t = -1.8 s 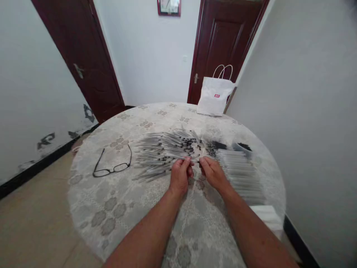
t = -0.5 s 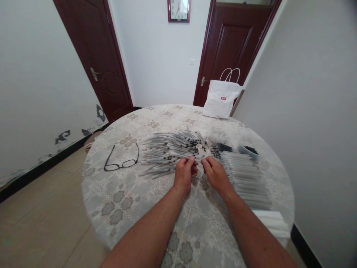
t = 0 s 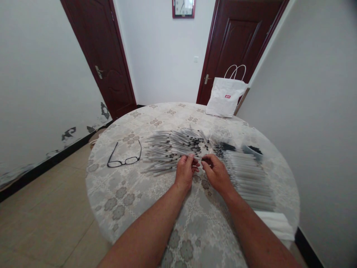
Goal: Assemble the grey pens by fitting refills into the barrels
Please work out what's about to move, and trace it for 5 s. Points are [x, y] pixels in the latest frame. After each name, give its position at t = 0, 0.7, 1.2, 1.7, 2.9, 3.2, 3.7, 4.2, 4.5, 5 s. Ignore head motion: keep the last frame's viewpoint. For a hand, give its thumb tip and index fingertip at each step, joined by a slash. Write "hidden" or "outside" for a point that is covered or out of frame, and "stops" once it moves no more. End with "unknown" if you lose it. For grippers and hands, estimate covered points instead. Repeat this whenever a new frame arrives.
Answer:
grey pen: hidden hidden hidden [198, 160] [193, 154] [196, 157] [206, 162] [205, 164] [206, 164] [211, 165]
left hand: [193, 154]/[193, 159] [194, 153]/[192, 158] [198, 155]/[197, 159] [201, 159]/[200, 164] [199, 160]/[198, 155] [200, 165]/[201, 158] [205, 168]/[210, 170] [209, 164]/[208, 173] [209, 163]/[207, 174] [211, 166]/[215, 173]
right hand: [204, 163]/[202, 160] [224, 162]/[219, 162] [230, 148]/[224, 147] [206, 157]/[202, 169] [237, 145]/[234, 146] [236, 145]/[234, 146] [209, 154]/[207, 153] [206, 159]/[204, 160] [205, 158]/[206, 164] [212, 152]/[212, 156]

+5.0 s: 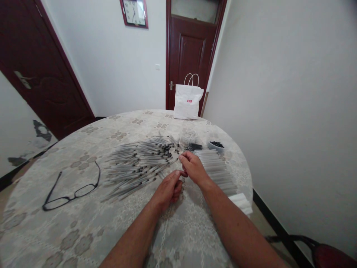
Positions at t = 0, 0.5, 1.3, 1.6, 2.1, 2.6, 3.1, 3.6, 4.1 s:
grey pen: [180, 171] [171, 188] [173, 174] [168, 171] [168, 171] [167, 172] [161, 167] [165, 168] [168, 167]
left hand: [179, 172]/[185, 178] [171, 168]/[174, 167] [173, 168]/[172, 167] [171, 167]/[172, 170] [170, 167]/[171, 170] [170, 168]/[171, 172] [151, 167]/[159, 172] [156, 166]/[161, 171] [163, 163]/[165, 167]
right hand: [179, 157]/[180, 161] [187, 165]/[186, 166] [177, 177]/[177, 178] [188, 177]/[187, 177] [212, 152]/[209, 151] [207, 153]/[205, 153] [170, 167]/[169, 161] [171, 168]/[170, 169] [175, 162]/[176, 174]

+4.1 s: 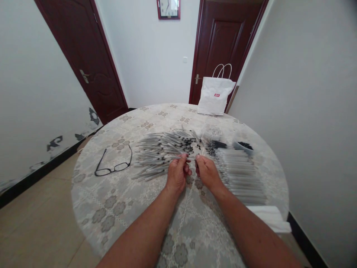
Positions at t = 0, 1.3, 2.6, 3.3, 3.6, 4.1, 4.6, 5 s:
right hand: [198, 156]/[198, 168] [200, 154]/[199, 165] [200, 154]/[197, 162] [198, 156]/[197, 165] [198, 156]/[196, 157] stops

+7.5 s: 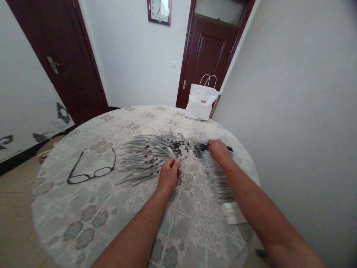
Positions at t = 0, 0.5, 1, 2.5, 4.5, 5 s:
grey pen: [175, 162] [183, 166] [185, 164] [179, 166] [178, 161] [177, 163]
left hand: [180, 160]/[179, 166] [187, 166]/[187, 172] [186, 165]/[190, 174] [183, 164]/[184, 160] unknown
right hand: [211, 145]/[209, 146] [195, 149]/[194, 151] [187, 160]/[186, 163] [209, 137]/[207, 135] [188, 164]/[183, 160] [184, 166]/[181, 165]

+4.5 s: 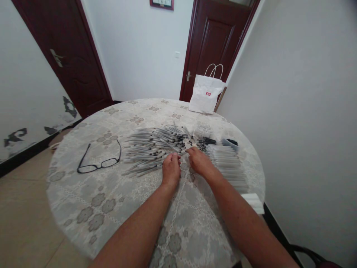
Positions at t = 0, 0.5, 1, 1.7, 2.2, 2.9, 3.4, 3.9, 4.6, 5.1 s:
grey pen: [182, 154] [181, 156] [182, 155] [184, 158] [189, 159] [187, 159] stops
right hand: [192, 158]/[187, 153] [188, 159]/[185, 158] [192, 161]/[186, 158] [194, 156]/[193, 167] unknown

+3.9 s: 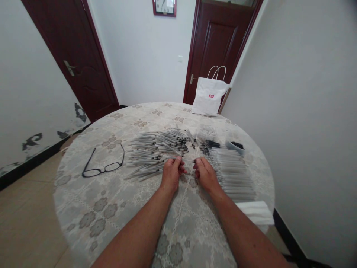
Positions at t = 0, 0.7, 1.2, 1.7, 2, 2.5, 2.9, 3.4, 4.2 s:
grey pen: hidden hidden hidden hidden hidden [177, 159] [176, 155] [171, 155] [181, 160]
left hand: [182, 157]/[180, 161] [182, 157]/[181, 161] [182, 156]/[181, 161] [175, 154]/[176, 160] [171, 153]/[173, 159] [177, 154]/[179, 159] [181, 154]/[181, 161] [173, 154]/[175, 153] [182, 157]/[185, 158]
right hand: [199, 159]/[195, 166] [197, 160]/[194, 169] [196, 159]/[193, 169] [195, 164]/[195, 162] [191, 169]/[188, 169] [196, 162]/[191, 161] [190, 163]/[187, 168] [206, 173]/[202, 176] [215, 143]/[215, 144]

